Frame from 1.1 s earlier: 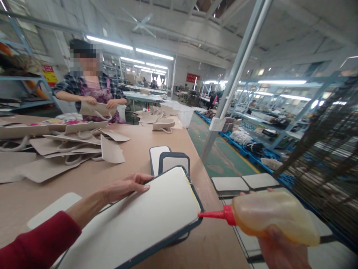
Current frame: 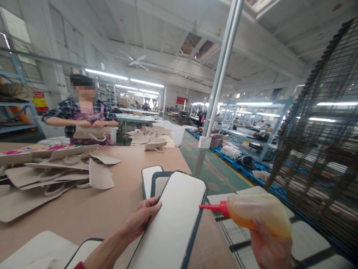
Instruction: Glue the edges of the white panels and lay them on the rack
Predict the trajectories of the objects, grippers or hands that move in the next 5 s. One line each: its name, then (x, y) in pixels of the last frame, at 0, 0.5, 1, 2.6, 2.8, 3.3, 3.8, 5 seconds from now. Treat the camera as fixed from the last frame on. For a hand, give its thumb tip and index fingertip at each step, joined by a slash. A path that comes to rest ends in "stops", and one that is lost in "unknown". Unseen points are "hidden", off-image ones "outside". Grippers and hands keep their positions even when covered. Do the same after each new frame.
white panel with dark border: (171, 226) (166, 223) (169, 217) (169, 210) (169, 207) (167, 198) (167, 192) (164, 206)
glue bottle with red nozzle: (253, 214) (251, 211) (249, 208) (253, 220) (253, 220) (253, 223) (254, 191) (204, 211)
left hand: (166, 203)/(169, 199) (166, 196)/(167, 194) (169, 190)/(169, 192) (172, 171)/(170, 173) (169, 168)/(169, 170) (158, 157)/(161, 159) (164, 162)/(164, 163) (160, 182)/(161, 178)

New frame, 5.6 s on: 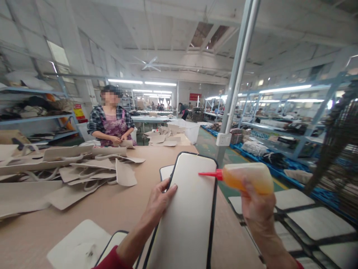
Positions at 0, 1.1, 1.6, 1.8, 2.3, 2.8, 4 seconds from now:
white panel with dark border: (186, 211) (179, 211) (183, 220) (184, 219) (184, 217) (182, 213) (173, 215)
glue bottle with red nozzle: (245, 179) (222, 230) (225, 184) (224, 185) (235, 183) (236, 192) hidden
left hand: (180, 185)/(180, 180) (173, 184)/(173, 178) (177, 187)/(180, 182) unknown
right hand: (244, 183)/(253, 179) (224, 213)/(232, 199) (222, 186)/(233, 177) (223, 186)/(233, 177) (233, 186)/(243, 178) (236, 196)/(242, 187) unknown

